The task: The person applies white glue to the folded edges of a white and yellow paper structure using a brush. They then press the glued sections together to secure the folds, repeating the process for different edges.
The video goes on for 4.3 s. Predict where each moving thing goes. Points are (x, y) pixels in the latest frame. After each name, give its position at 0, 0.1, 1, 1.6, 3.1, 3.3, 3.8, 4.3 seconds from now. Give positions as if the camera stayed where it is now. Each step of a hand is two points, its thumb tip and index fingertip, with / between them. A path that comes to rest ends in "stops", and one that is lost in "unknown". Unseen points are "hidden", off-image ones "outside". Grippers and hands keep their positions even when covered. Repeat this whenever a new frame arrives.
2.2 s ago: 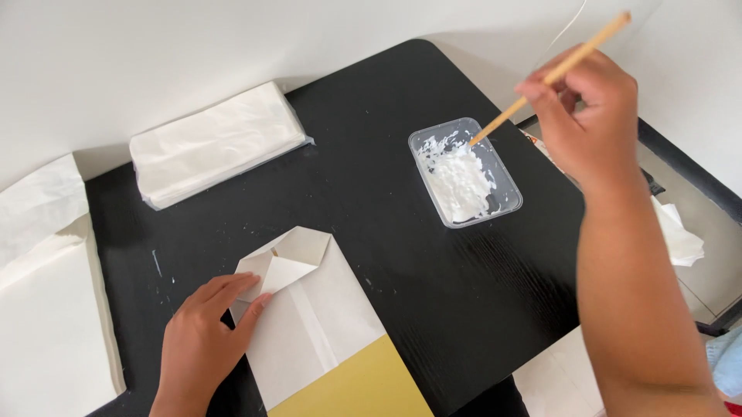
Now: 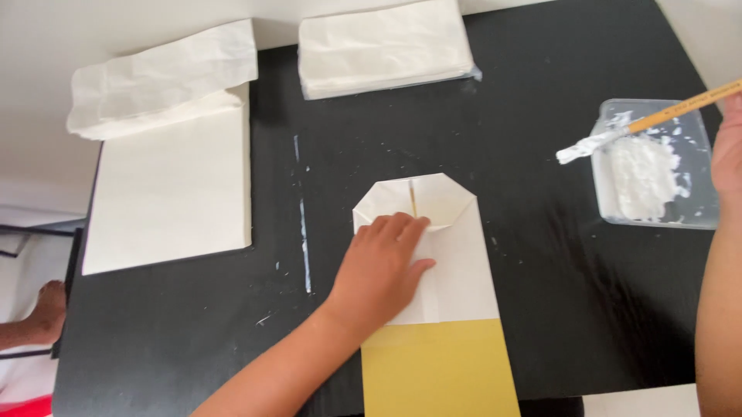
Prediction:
wooden glue brush: hidden (643, 101) (526, 143) (504, 166) (511, 168) (511, 170) (515, 170) (518, 171)
white and yellow paper bag: (430, 313) (430, 314) (417, 291) (423, 298) stops
left hand: (431, 265)/(424, 223) (443, 267)/(430, 232) (404, 242)/(384, 226) (457, 294)/(421, 233) (460, 301)/(421, 238) stops

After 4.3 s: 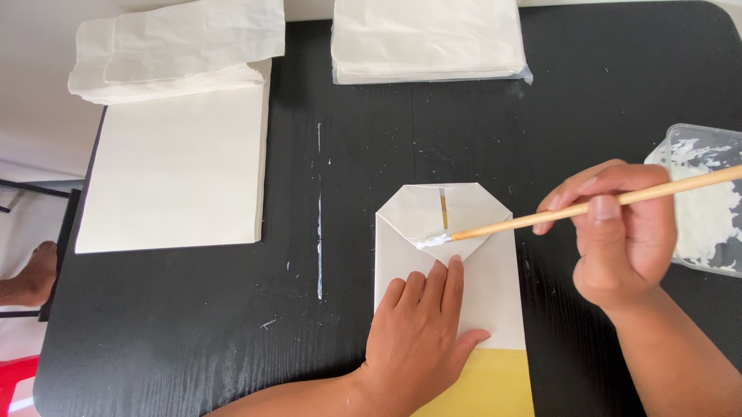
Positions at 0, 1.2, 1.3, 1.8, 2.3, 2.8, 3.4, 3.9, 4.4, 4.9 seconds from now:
wooden glue brush: (589, 206) (610, 205) (610, 199) (611, 195) (615, 212) (621, 222) (632, 180) (611, 172) (623, 178) (643, 280)
left hand: (490, 334)/(455, 260) (453, 281)/(437, 240) (426, 268)/(427, 230) (433, 256)/(437, 236) (437, 257)/(438, 240) (438, 258)/(437, 240) (436, 250)/(457, 234) (440, 262)/(455, 248) stops
right hand: (600, 196)/(591, 192) (635, 183)/(621, 182) (638, 175)/(630, 174) (618, 179)/(614, 178) (614, 198)/(605, 196) (627, 207)/(625, 202) (679, 130)/(674, 134) (602, 140)/(609, 158) (639, 143)/(639, 150) (696, 277)/(697, 270)

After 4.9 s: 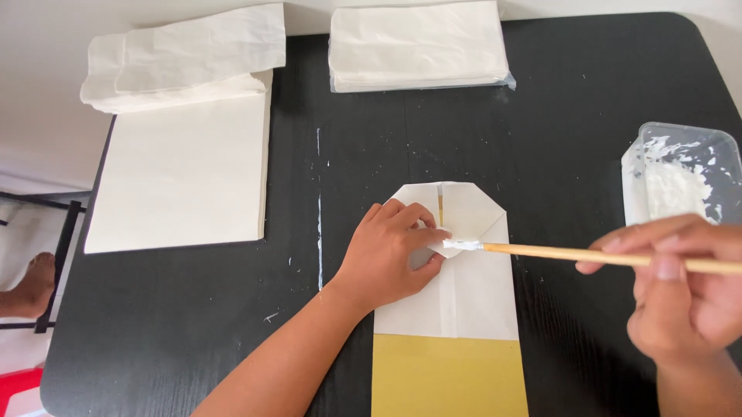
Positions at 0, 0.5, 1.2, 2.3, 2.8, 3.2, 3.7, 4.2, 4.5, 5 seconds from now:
wooden glue brush: (620, 259) (620, 297) (627, 282) (624, 254) (642, 256) (647, 255) (634, 249) (647, 252) (645, 258) (653, 263)
right hand: (666, 254)/(667, 248) (641, 286)/(655, 284) (663, 276)/(669, 270) (644, 242)/(642, 247) (656, 245)/(661, 249) (665, 243)/(671, 245) (646, 230)/(647, 242) (663, 235)/(666, 247) (657, 242)/(664, 254) (699, 250)/(703, 258)

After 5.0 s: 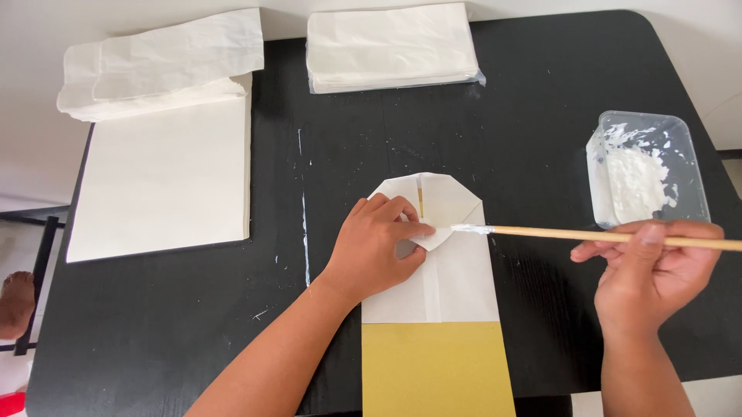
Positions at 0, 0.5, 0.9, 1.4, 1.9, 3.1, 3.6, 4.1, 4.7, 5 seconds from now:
wooden glue brush: (614, 237) (598, 266) (599, 270) (600, 277) (607, 274) outside outside (704, 198) stops
left hand: (421, 244)/(432, 230) (421, 244)/(432, 231) (422, 246)/(432, 231) (422, 244)/(432, 230) (420, 244)/(433, 231) (419, 246)/(435, 231) (416, 245)/(436, 231) (410, 242)/(425, 206) (400, 227)/(413, 201) (395, 225)/(398, 185)
right hand: (652, 222)/(656, 229) (606, 258)/(623, 257) (611, 262)/(626, 264) (602, 273)/(623, 268) (615, 267)/(640, 266) outside outside (546, 278)/(542, 241) (437, 235)/(429, 188) (437, 230)/(434, 179)

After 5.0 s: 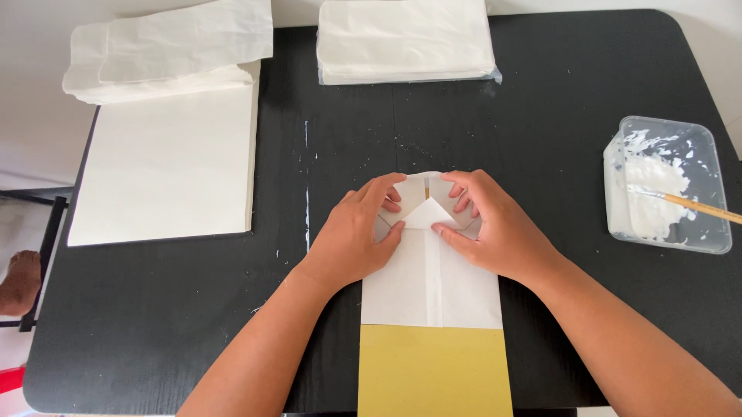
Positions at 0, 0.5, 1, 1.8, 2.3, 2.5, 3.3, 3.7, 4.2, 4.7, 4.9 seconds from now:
left hand: (399, 227)/(405, 186) (397, 226)/(403, 189) (394, 225)/(402, 187) (390, 224)/(398, 195) (390, 229)/(415, 214) (398, 231)/(415, 213) (417, 243)/(415, 208) (418, 243)/(419, 206) (421, 245)/(416, 203) (413, 252)/(411, 222) (410, 248)/(407, 221)
right hand: (443, 234)/(443, 181) (446, 224)/(440, 190) (443, 222)/(432, 210) (435, 232)/(411, 207) (449, 235)/(435, 214) (450, 235)/(436, 212) (468, 240)/(458, 228) (469, 240)/(460, 231) (463, 235)/(457, 223) (441, 226)/(426, 200) (436, 233)/(424, 209)

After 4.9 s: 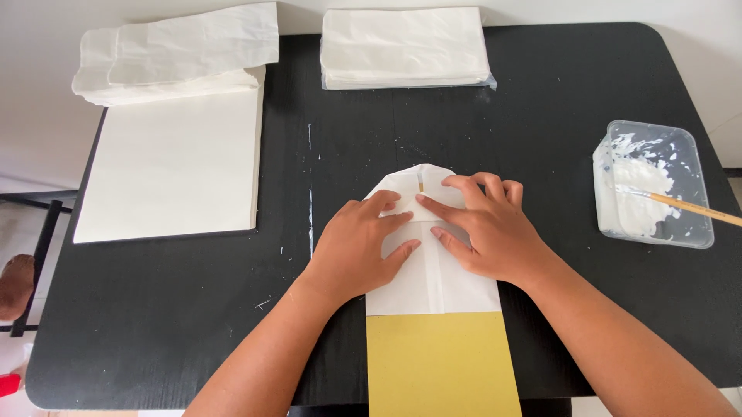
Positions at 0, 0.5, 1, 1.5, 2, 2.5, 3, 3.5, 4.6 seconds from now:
left hand: (412, 245)/(408, 220) (404, 243)/(396, 224) (403, 236)/(388, 221) (415, 253)/(417, 219) (414, 255)/(416, 218) (410, 254)/(413, 228) (410, 254)/(414, 224) (421, 251)/(415, 190) (408, 247)/(405, 202)
right hand: (436, 232)/(425, 209) (438, 231)/(423, 209) (439, 231)/(422, 210) (447, 224)/(430, 205) (462, 237)/(445, 215) (455, 240)/(443, 231) (461, 230)/(450, 218) (454, 236)/(446, 230) (454, 233)/(445, 228)

